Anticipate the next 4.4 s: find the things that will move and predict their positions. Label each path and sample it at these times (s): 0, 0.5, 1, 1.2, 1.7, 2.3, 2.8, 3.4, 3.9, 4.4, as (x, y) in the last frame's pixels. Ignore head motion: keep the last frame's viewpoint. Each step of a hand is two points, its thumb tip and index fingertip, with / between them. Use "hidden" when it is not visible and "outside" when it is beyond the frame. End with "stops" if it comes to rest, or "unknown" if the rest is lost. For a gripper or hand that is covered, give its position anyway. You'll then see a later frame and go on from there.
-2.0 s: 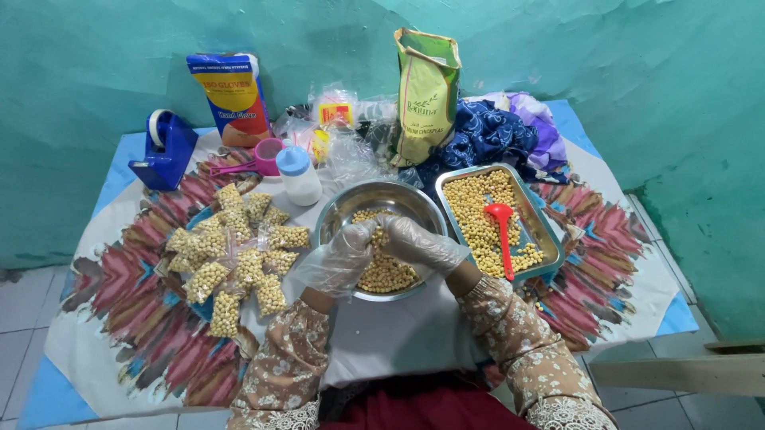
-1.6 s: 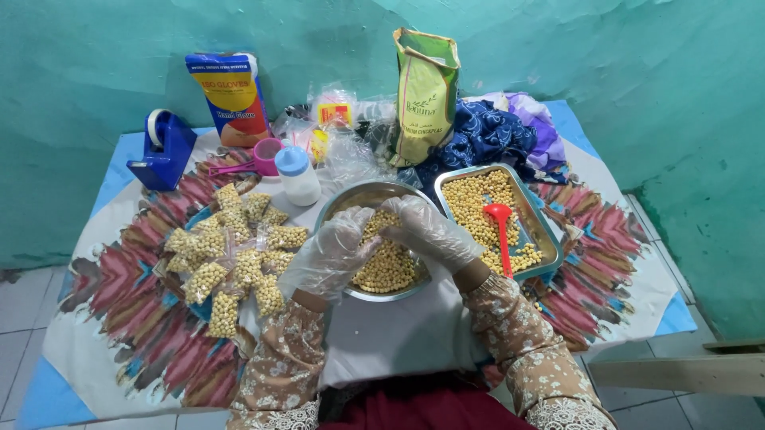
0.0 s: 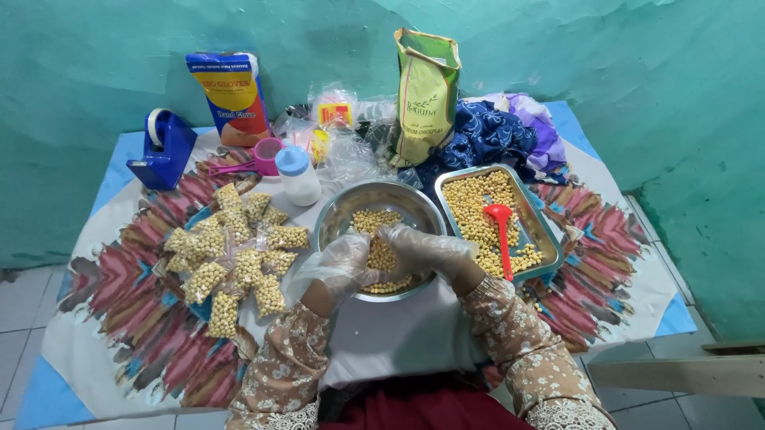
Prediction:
handful of chickpeas: (380, 253) (374, 233) (380, 232) (380, 252) (376, 249) (373, 238) (371, 252) (371, 234) (374, 262) (370, 238)
left hand: (375, 283)/(367, 248) (369, 238)/(366, 221) (382, 265)/(365, 211) (380, 295)/(361, 243) (329, 223)/(325, 220) (379, 274)/(356, 235) (361, 264)/(368, 239) (375, 251)/(353, 221) (364, 279)/(362, 251) (364, 255)/(349, 231)
right hand: (373, 285)/(380, 243) (372, 238)/(366, 221) (375, 258)/(379, 215) (397, 288)/(383, 230) (390, 255)/(379, 242) (376, 237)/(387, 217) (369, 260)/(372, 241) (373, 255)/(379, 219) (377, 284)/(366, 245) (376, 237)/(385, 232)

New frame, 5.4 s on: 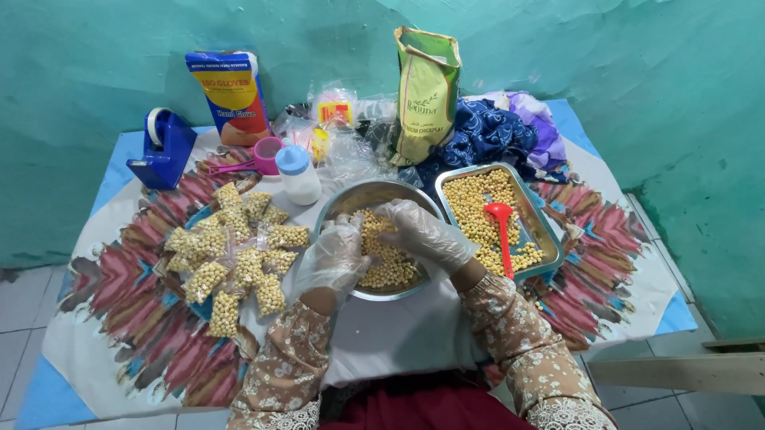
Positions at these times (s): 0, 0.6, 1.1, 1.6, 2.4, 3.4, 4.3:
handful of chickpeas: (375, 234) (373, 244) (376, 232) (377, 259) (373, 236) (377, 230) (376, 240)
left hand: (364, 260)/(356, 226) (364, 251)/(365, 230) (370, 258)/(361, 210) (379, 281)/(369, 249) (366, 262)/(352, 239) (341, 260)/(350, 239) (355, 219)/(345, 222)
right hand: (377, 245)/(380, 222) (368, 266)/(368, 244) (368, 245)/(366, 217) (379, 287)/(369, 243) (369, 226)/(397, 234) (376, 243)/(372, 225) (366, 249)/(377, 234)

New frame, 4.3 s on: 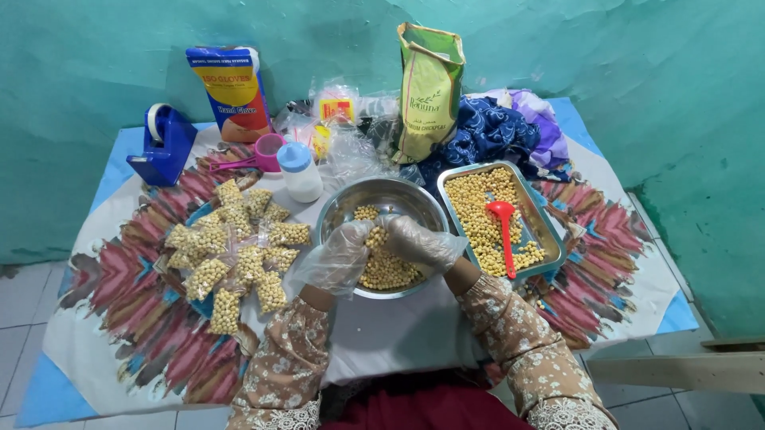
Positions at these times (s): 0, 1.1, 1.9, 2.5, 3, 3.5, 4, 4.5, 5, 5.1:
handful of chickpeas: (377, 239) (376, 242) (380, 243) (378, 234) (381, 250) (380, 234) (380, 204) (377, 216) (379, 245) (378, 249)
left hand: (355, 217)/(345, 220) (379, 251)/(356, 225) (374, 271)/(373, 239) (387, 261)/(370, 226) (371, 280)/(353, 243) (391, 241)/(390, 221) (379, 217)/(389, 192) (376, 218)/(386, 200) (372, 276)/(369, 231) (378, 275)/(375, 237)
right hand: (367, 247)/(378, 232) (391, 244)/(388, 245) (362, 258)/(374, 246) (373, 236)/(369, 211) (392, 277)/(405, 243) (367, 259)/(367, 237) (383, 212)/(383, 187) (383, 200)/(374, 182) (393, 283)/(382, 219) (381, 281)/(381, 230)

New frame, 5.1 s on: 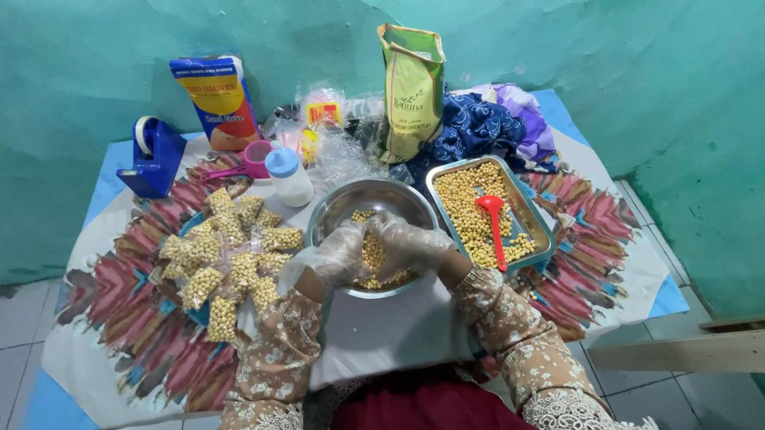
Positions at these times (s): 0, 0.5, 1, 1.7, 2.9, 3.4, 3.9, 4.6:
handful of chickpeas: (372, 248) (366, 220) (369, 212) (375, 242) (369, 230) (372, 242) (369, 250) (366, 245)
left hand: (373, 275)/(368, 236) (359, 231)/(367, 211) (372, 231)/(368, 201) (375, 280)/(357, 224) (365, 245)/(359, 216) (372, 281)/(355, 230) (363, 251)/(359, 238) (370, 257)/(363, 213)
right hand: (376, 280)/(373, 230) (365, 238)/(357, 214) (371, 214)/(369, 207) (376, 279)/(384, 225) (376, 236)/(368, 218) (378, 271)/(372, 217) (393, 222)/(384, 233) (364, 247)/(361, 221)

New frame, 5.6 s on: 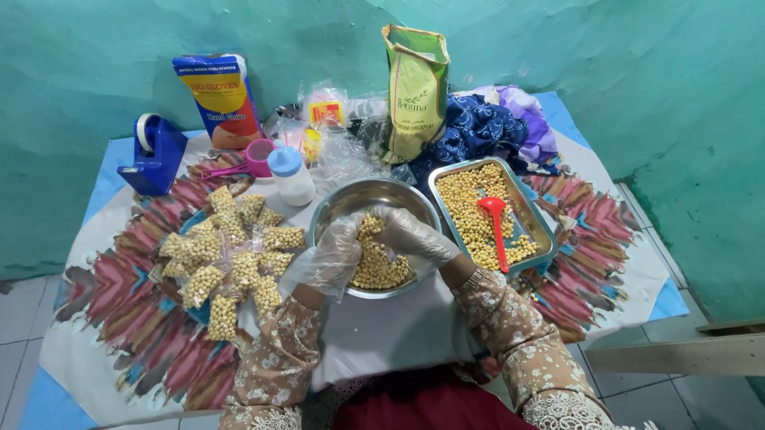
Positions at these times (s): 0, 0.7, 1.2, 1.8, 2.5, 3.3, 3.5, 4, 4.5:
handful of chickpeas: (371, 227) (377, 245) (380, 252) stops
small clear plastic bag: hidden hidden hidden hidden (358, 149) (362, 202) (360, 207) stops
left hand: (354, 242)/(356, 227) (364, 241)/(368, 229) (361, 218)/(360, 222) (315, 214)/(316, 216) (357, 140)/(359, 139) (356, 187)/(356, 184) (353, 197)/(349, 182) (355, 204)/(353, 185) (353, 223)/(353, 215)
right hand: (374, 244)/(368, 226) (376, 238)/(384, 232) (376, 246)/(377, 242) (364, 184)/(366, 175) (349, 159)/(354, 167) (366, 198)/(365, 189) (371, 203)/(369, 197) (365, 208)/(369, 194) (358, 213)/(361, 195)

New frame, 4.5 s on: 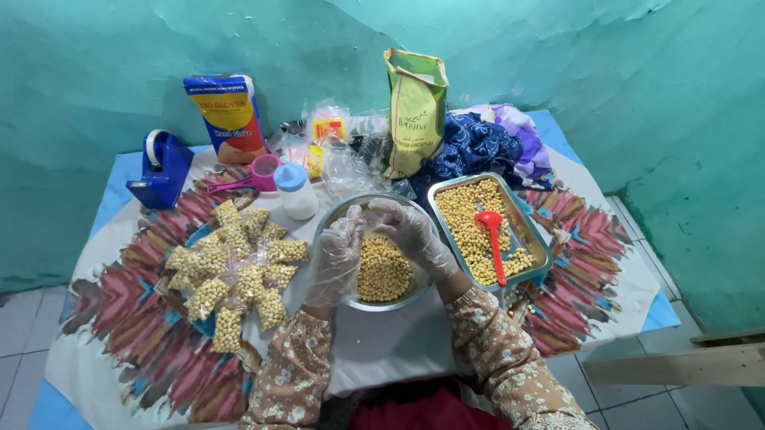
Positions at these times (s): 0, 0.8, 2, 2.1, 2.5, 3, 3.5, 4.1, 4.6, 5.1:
handful of chickpeas: (384, 270) (384, 270) (384, 270) (384, 270) (384, 270) (377, 268) (372, 235) (367, 240) (379, 270) (374, 271)
left hand: (355, 237)/(355, 229) (360, 225)/(358, 224) (386, 243)/(367, 208) (385, 241)/(366, 207) (382, 239)/(361, 206) (379, 238)/(361, 207) (375, 250)/(362, 225) (375, 247)/(361, 231) (374, 239)/(360, 217) (374, 234)/(359, 214)
right hand: (361, 230)/(365, 212) (371, 218)/(373, 214) (387, 231)/(370, 221) (389, 229)/(370, 220) (381, 232)/(374, 213) (381, 281)/(383, 262) (376, 233)/(374, 225) (372, 231)/(366, 224) (373, 249)/(371, 230) (368, 295)/(358, 259)

